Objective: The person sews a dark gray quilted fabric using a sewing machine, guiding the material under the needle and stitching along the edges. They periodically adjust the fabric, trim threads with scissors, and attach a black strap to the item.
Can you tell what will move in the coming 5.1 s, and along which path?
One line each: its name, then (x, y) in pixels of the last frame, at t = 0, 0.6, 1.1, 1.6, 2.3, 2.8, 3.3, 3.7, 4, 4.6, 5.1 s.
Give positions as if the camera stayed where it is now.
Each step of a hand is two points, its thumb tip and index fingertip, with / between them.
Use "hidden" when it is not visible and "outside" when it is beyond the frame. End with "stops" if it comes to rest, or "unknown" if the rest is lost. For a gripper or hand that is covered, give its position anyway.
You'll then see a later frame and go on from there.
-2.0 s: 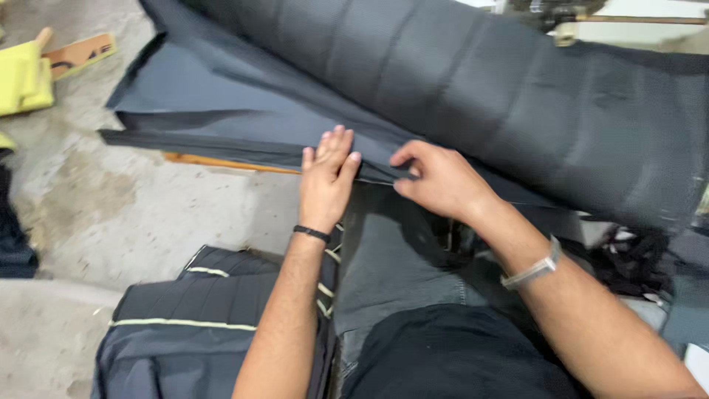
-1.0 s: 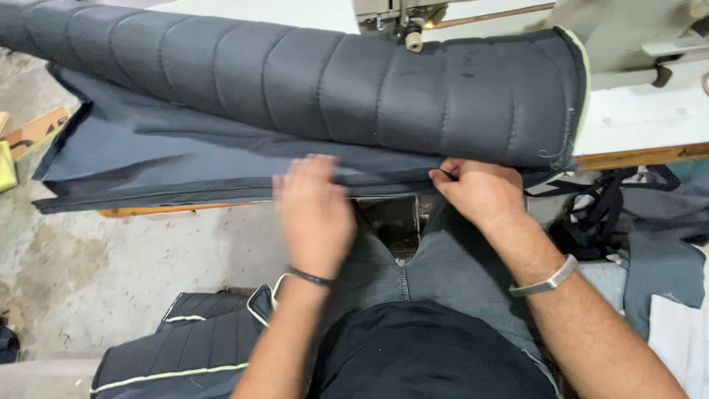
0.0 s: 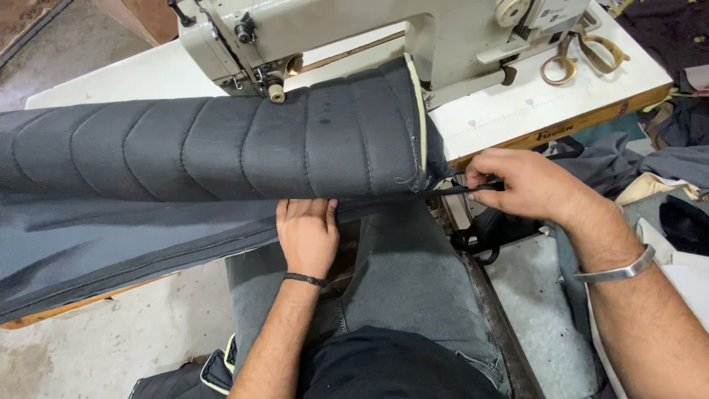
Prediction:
dark gray quilted fabric cover: (177, 166) (181, 170) (226, 170) stops
dark zipper strip: (244, 236) (243, 237) (280, 224) (356, 237) (371, 237) (555, 182) (567, 214) (589, 221) (578, 215) (585, 245) (574, 201)
brass-handled scissors: (576, 50) (576, 50) (576, 50) (576, 50) (626, 73) (565, 305) (578, 290) (589, 303) (614, 278) (629, 60) (598, 48)
long tangled black zipper tape: (498, 227) (498, 227) (498, 227) (498, 227) (498, 227) (498, 227) (498, 227) (498, 227) (498, 227) (498, 227) (570, 161)
left hand: (334, 200)/(327, 210) (333, 201)/(325, 209) (489, 219)/(487, 198) (511, 221)/(503, 219) (511, 242)/(501, 241) (554, 183)/(543, 191) (560, 215)/(551, 214) (582, 219)/(572, 221) (573, 216)/(564, 218) (573, 249)/(566, 247) (582, 190)/(580, 189)
right hand: (480, 196)/(476, 179) (486, 167)/(483, 158) (508, 212)/(508, 201) (570, 106)/(579, 90) (620, 115)/(640, 127) (569, 354)/(557, 350) (572, 328)/(570, 336) (572, 341)/(584, 356) (596, 318)/(601, 332) (606, 101)/(632, 122) (623, 206)/(583, 205)

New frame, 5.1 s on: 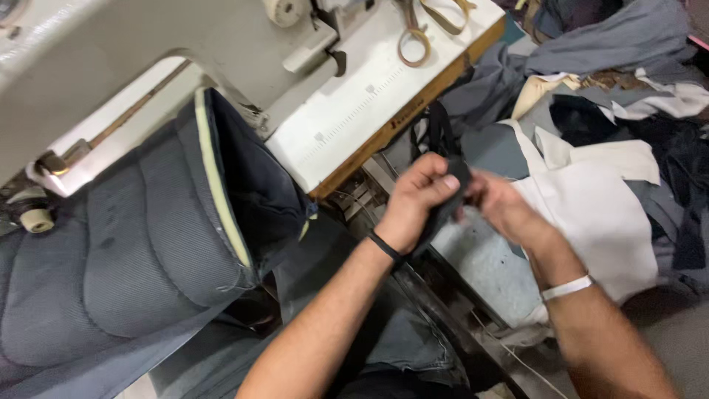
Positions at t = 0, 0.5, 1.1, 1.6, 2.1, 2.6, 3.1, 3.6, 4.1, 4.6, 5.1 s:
dark gray quilted fabric cover: (105, 266) (105, 266) (105, 266) outside outside outside stops
dark zipper strip: (449, 197) (436, 191) (433, 217) (291, 221) (256, 268) (243, 266) (279, 246) (337, 214) (333, 214) (294, 219) (278, 232)
long tangled black zipper tape: (443, 139) (499, 191) (462, 199) stops
small metal zipper slider: hidden hidden hidden hidden hidden hidden hidden hidden (277, 184) (253, 236) (243, 255)
left hand: (453, 184)/(451, 182) (441, 176)/(438, 176) (435, 215)/(433, 215) (279, 261)/(233, 209) (132, 395)/(152, 345) (164, 285)/(155, 265) (255, 231)/(250, 227) (260, 130)/(253, 121) (270, 174)/(265, 177) (260, 245)/(240, 238) (245, 269)/(246, 256)
right hand: (497, 183)/(466, 184) (645, 221)/(660, 228) (452, 209)/(446, 202) (275, 183)/(278, 182) (241, 242)/(235, 245) (230, 242)/(224, 237) (274, 216)/(273, 218) (320, 165)/(317, 164) (314, 172)/(305, 172) (265, 229)/(262, 225) (246, 253)/(246, 245)

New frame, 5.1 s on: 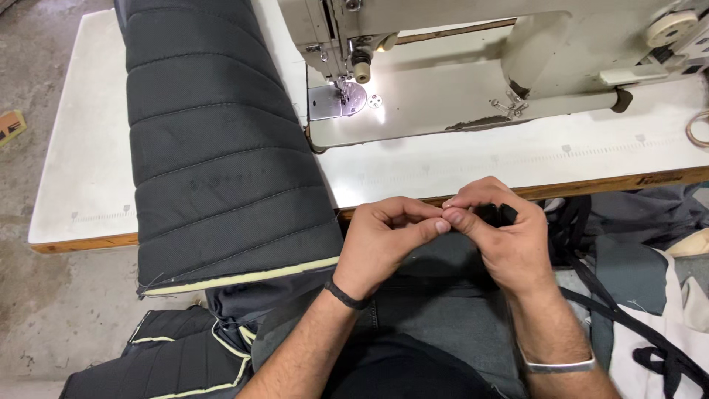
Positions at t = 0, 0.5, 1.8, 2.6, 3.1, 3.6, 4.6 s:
dark zipper strip: (493, 214) (484, 230) (467, 232) (462, 241) (470, 257) (464, 248) (467, 259)
small metal zipper slider: (444, 214) hidden (439, 208) (443, 216) (446, 230) (451, 235) (450, 234)
left hand: (442, 226)/(440, 216) (447, 236)/(439, 228) (425, 208)/(429, 210) (435, 221)/(432, 215) (441, 231)/(438, 225) (445, 235)/(444, 232) (446, 234)/(447, 225)
right hand: (450, 215)/(452, 208) (444, 235)/(447, 229) (451, 225)/(456, 218) (453, 231)/(455, 219) (464, 232)/(459, 229) (464, 236)/(462, 236) (470, 235)/(460, 232)

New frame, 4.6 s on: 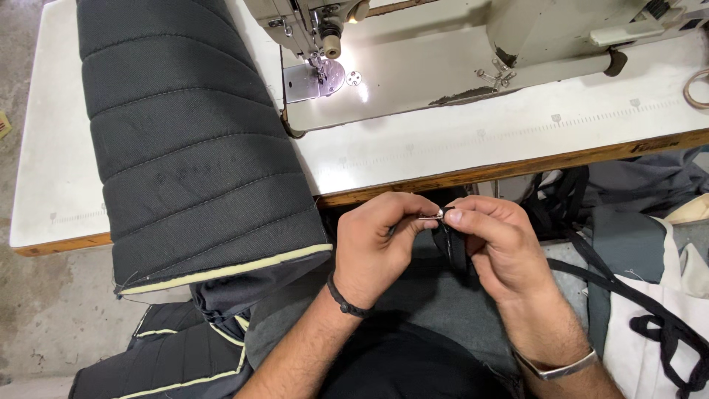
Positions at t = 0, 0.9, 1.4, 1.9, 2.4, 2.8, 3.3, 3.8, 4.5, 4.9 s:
dark zipper strip: (453, 242) (443, 237) (453, 237) (435, 238) (425, 218) (431, 220) (337, 180) (259, 201) (240, 219) (249, 304)
small metal zipper slider: (435, 216) (427, 218) (436, 220) (423, 223) (447, 211) (464, 201) (486, 190) (532, 167) (330, 261) hidden
left hand: (429, 217)/(430, 207) (406, 210)/(424, 206) (423, 229)/(426, 204) (420, 232)/(417, 219) (400, 202)/(397, 198) (413, 214)/(412, 216) (167, 162)/(169, 166) outside (311, 281)/(313, 269) (157, 361)/(154, 337)
right hand: (457, 216)/(447, 213) (448, 213)/(439, 211) (446, 212)/(441, 205) (430, 229)/(426, 227) (430, 228)/(444, 223) (432, 234)/(437, 244) (492, 191)/(501, 206) (535, 162)/(540, 173) (342, 237)/(315, 220) (357, 189)/(348, 190)

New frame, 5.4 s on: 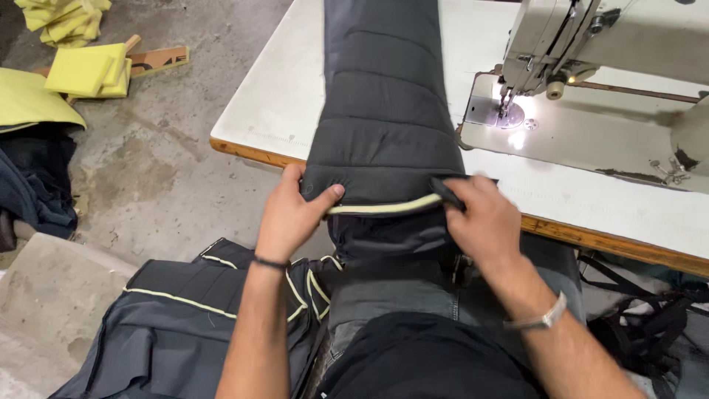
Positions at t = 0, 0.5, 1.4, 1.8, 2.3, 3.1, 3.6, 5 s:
dark gray quilted fabric cover: (382, 94) (278, 88) (278, 86) (281, 85) (281, 145) (279, 101) (267, 94) (297, 149)
dark zipper strip: (449, 195) (450, 186) (399, 183) (396, 189) (401, 191) (407, 194) (387, 195) hidden
left hand: (343, 185)/(317, 171) (421, 113)/(399, 57) (368, 149)/(373, 136) (319, 155)/(305, 156) (407, 167)/(404, 146) (350, 183)/(328, 153) (364, 100)/(358, 45) (456, 63)/(434, 27)
right hand: (450, 203)/(445, 182) (481, 108)/(485, 88) (397, 115)/(418, 90) (419, 108)/(432, 86) (411, 101)/(422, 100) (436, 107)/(438, 105) (406, 120)/(405, 112) (458, 281)/(470, 295)

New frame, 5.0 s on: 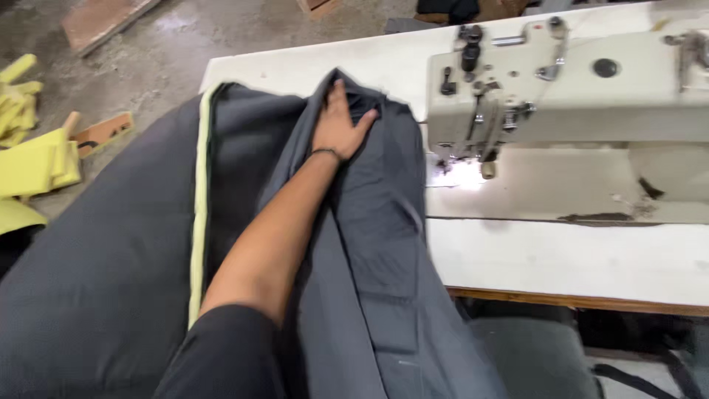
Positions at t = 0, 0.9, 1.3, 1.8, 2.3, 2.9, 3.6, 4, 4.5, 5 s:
dark gray quilted fabric cover: (227, 255) (209, 311) (232, 298) (226, 293) (231, 285) (228, 280) (225, 281) (228, 281) (240, 273) (231, 270)
dark zipper strip: hidden (428, 317) (463, 320) (463, 303) (421, 233) (435, 247) (408, 217) (414, 221) (420, 225) (436, 215)
left hand: (373, 113)/(339, 79) (379, 234)/(392, 191) (408, 195)/(421, 167) (417, 236)/(405, 198) (398, 234)/(410, 191) (391, 230)/(408, 187) (399, 224)/(402, 198) (410, 235)/(411, 216) (410, 199)/(415, 176) (405, 219)/(406, 203)
right hand: (429, 374)/(447, 383) (392, 254)/(390, 244) (418, 244)/(432, 221) (429, 232)/(446, 217) (420, 236)/(416, 238) (465, 256)/(451, 245) (408, 246)/(411, 232) (425, 250)/(423, 227) (429, 246)/(426, 219) (450, 238)/(438, 218)

